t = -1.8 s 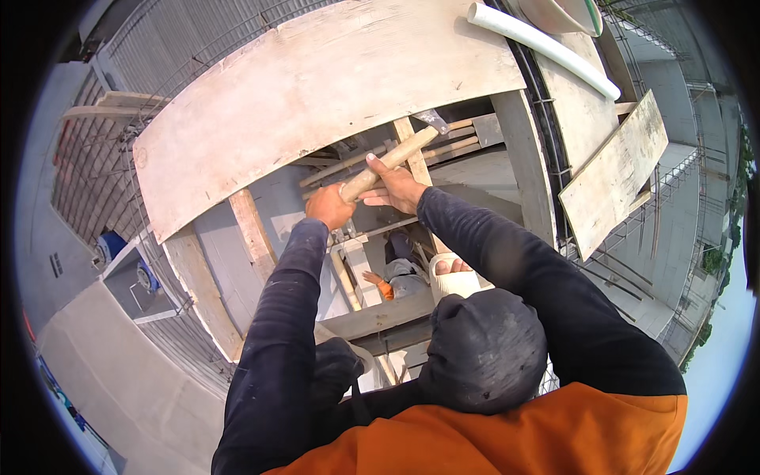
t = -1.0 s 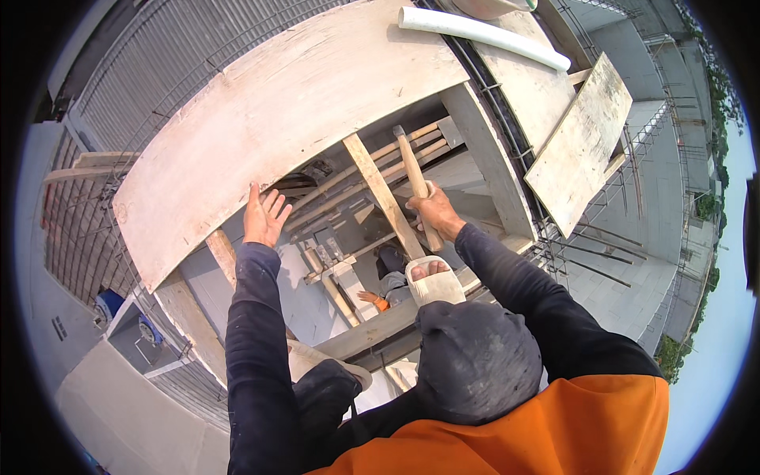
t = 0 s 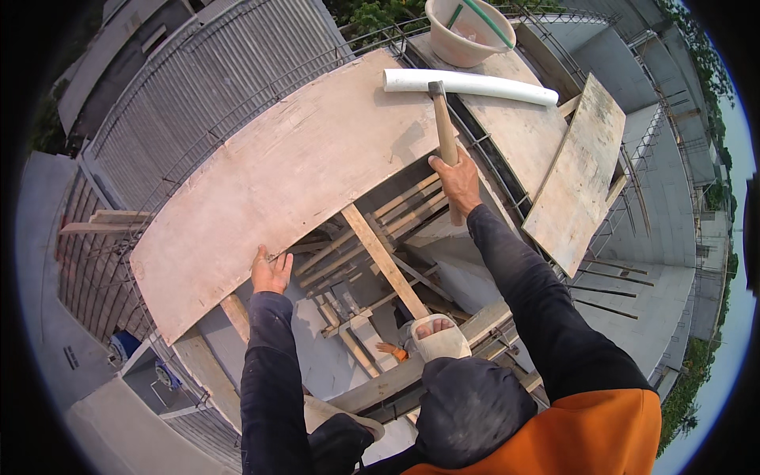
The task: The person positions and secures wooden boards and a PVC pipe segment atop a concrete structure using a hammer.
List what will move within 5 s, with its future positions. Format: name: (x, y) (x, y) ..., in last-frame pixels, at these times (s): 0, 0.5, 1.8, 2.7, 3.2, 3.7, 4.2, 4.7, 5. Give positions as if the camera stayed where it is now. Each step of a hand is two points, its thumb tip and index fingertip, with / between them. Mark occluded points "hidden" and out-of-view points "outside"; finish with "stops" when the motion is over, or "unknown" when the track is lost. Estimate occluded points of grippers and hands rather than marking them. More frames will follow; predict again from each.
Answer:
hatchet hammer with wooden handle: (446, 137) (386, 89) (514, 191) (454, 195) (438, 214) (406, 217) (414, 218) (345, 295) (330, 284)
white PVC pipe segment: (475, 84) (485, 84) (557, 136) (530, 115) stops
left hand: (260, 244)/(267, 244) (277, 247)/(282, 246) (268, 244)/(276, 245) (265, 248)/(274, 248) (273, 247)/(279, 247) (275, 245)/(279, 247) (270, 262)/(274, 259) (264, 341)/(250, 338) (280, 330)/(260, 327)
right hand: (435, 163)/(444, 155) (406, 91)/(393, 76) (534, 208)/(530, 186) (453, 224)/(460, 216) (440, 238)/(449, 228) (415, 240)/(421, 226) (420, 248)/(424, 239) (375, 310)/(377, 291) (330, 310)/(335, 310)

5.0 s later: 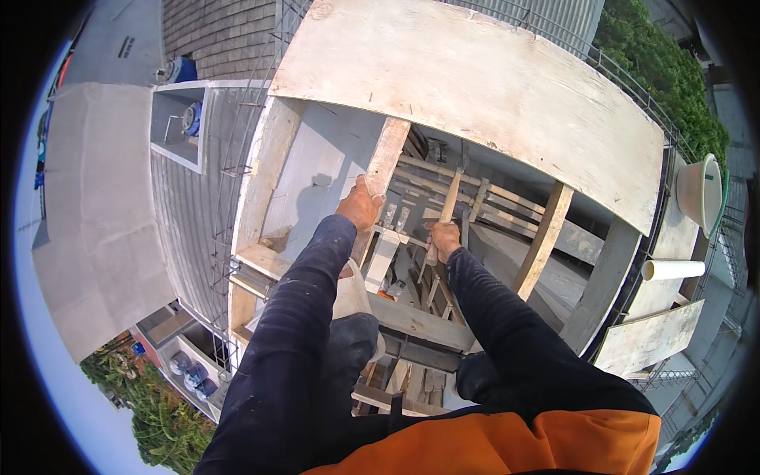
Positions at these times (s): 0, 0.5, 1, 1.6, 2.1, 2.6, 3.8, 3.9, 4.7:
hatchet hammer with wooden handle: (449, 204) (433, 196) (437, 191) (500, 188) (501, 169) hidden (489, 168) (481, 165) hidden
large pale plywood board: (481, 81) (481, 81) (481, 81) (467, 90) (470, 95) (488, 103) (478, 98) (471, 94) (457, 93)
left hand: (378, 196)/(357, 175) (376, 201)/(354, 182) (381, 188)/(352, 163) (347, 93)/(350, 98) (335, 99)/(340, 105) (350, 93)/(357, 99) (335, 93)/(341, 99) stops
right hand: (426, 222)/(428, 227) (414, 207)/(418, 206) (420, 223)/(428, 222) (482, 185)/(484, 193) (488, 163)/(490, 168) (502, 160)/(516, 151) (475, 162)/(478, 154) (466, 163)/(466, 158) (443, 137)/(445, 137)

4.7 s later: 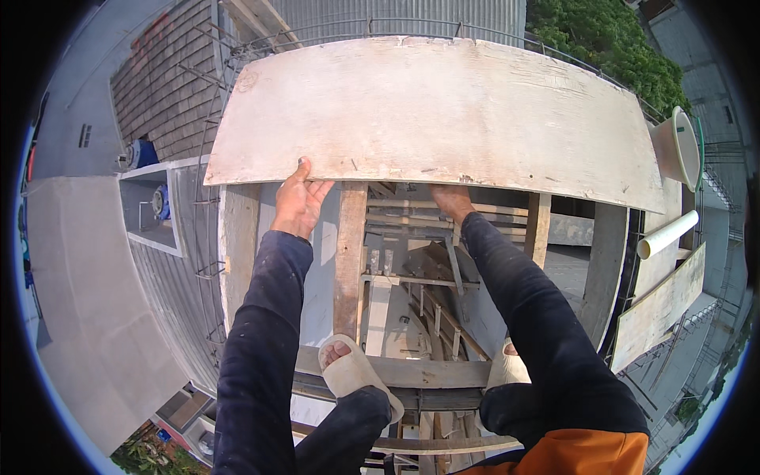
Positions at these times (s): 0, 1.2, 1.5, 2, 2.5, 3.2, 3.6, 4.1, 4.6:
hatchet hammer with wooden handle: hidden hidden hidden (506, 200) (533, 250) (449, 182) (468, 179) (565, 210) (601, 157)
large pale plywood board: (437, 114) (439, 114) (462, 111) (478, 113) (476, 112) (458, 107) (463, 95) (448, 87) (464, 48)
left hand: (308, 155)/(316, 158) (311, 148)/(320, 152) (310, 152)/(319, 155) (310, 150)/(317, 151) (309, 144)/(321, 146) (309, 142)/(319, 145) (319, 135)/(330, 136) (307, 134)/(319, 132) (264, 118)/(277, 111)
right hand: (432, 172)/(434, 170) (475, 170)/(473, 178) (459, 185)/(456, 188) (497, 196)/(498, 198) (499, 261)/(501, 269) (433, 178)/(440, 169) (452, 176)/(457, 180) (613, 177)/(575, 165) (627, 89)/(612, 93)

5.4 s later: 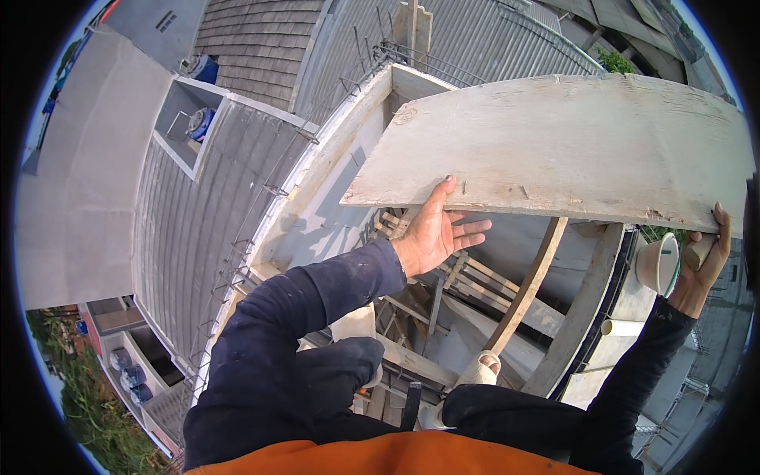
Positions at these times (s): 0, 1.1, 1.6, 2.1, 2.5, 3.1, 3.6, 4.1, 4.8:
hatchet hammer with wooden handle: (698, 251) (594, 258) (466, 189) (425, 216) (477, 175) (447, 114) (508, 100) (407, 104) (535, 96)
large pale plywood board: (564, 148) (539, 257) (480, 119) (410, 112) (395, 160) (387, 172) (393, 154) (383, 192) (396, 150)
right hand: (722, 213)/(716, 210) (595, 225)/(593, 207) (465, 269)/(491, 242) (420, 287)/(444, 258) (465, 255)/(481, 228) (433, 206)/(439, 176) (446, 198)/(454, 156) (404, 181)/(429, 149) (505, 142)/(489, 141)

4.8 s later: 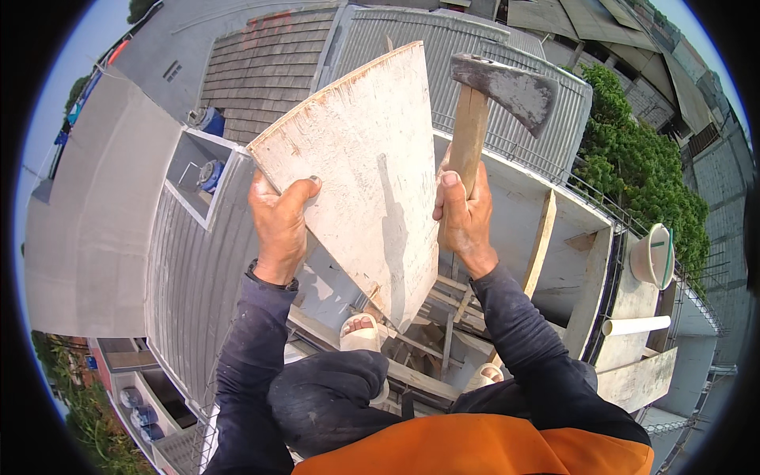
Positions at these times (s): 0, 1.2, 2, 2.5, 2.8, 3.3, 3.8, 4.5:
hatchet hammer with wooden handle: (470, 133) (467, 99) (433, 101) (452, 102) (473, 109) (391, 118) (353, 131) (349, 178)
large pale plywood board: (374, 184) (382, 179) (370, 176) (363, 178) (365, 187) (328, 214) (310, 243) (298, 254)
left hand: (312, 182)/(300, 145) (320, 182)/(306, 146) (315, 184)/(301, 152) (306, 183)/(292, 149) (289, 204)/(272, 171) (243, 260)/(221, 229) (162, 258)/(160, 240) (298, 189)/(300, 166)
right hand: (447, 170)/(445, 172) (465, 108)/(448, 127) (426, 110)/(420, 132) (445, 110)/(437, 131) (446, 110)/(457, 116) (371, 114)/(371, 118) (327, 152)/(341, 147) (342, 212)/(362, 202)

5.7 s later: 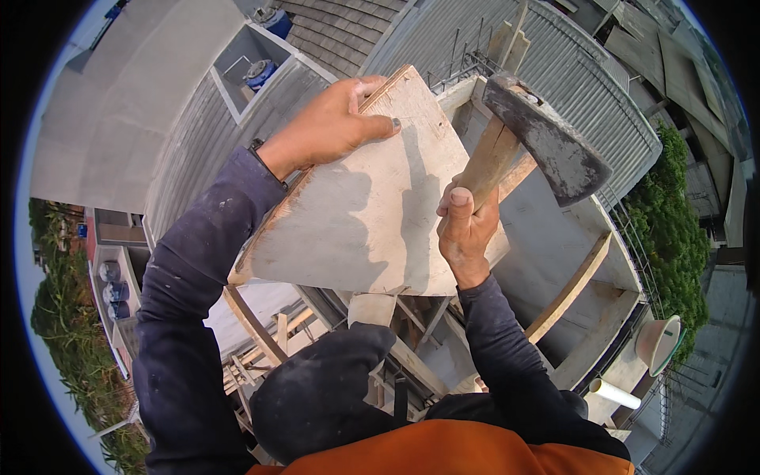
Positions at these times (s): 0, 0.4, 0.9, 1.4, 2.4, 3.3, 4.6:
hatchet hammer with wooden handle: (494, 152) (490, 143) (529, 147) (471, 166) (462, 208) (438, 204) (508, 205)
large pale plywood board: (368, 208) (366, 207) (398, 218) (380, 236) (383, 231) (383, 223) (399, 226)
left hand: (396, 128)/(400, 100) (395, 132)/(399, 101) (352, 169)/(351, 117) (252, 191)/(243, 152) (404, 157)/(376, 149) (411, 150)/(382, 141) (398, 151)/(368, 137)
right hand: (447, 187)/(449, 182) (447, 180)/(461, 174) (503, 170)/(509, 167) (461, 184)/(465, 179) (441, 221)/(446, 227) (431, 220)/(430, 232) (492, 213)/(495, 221)

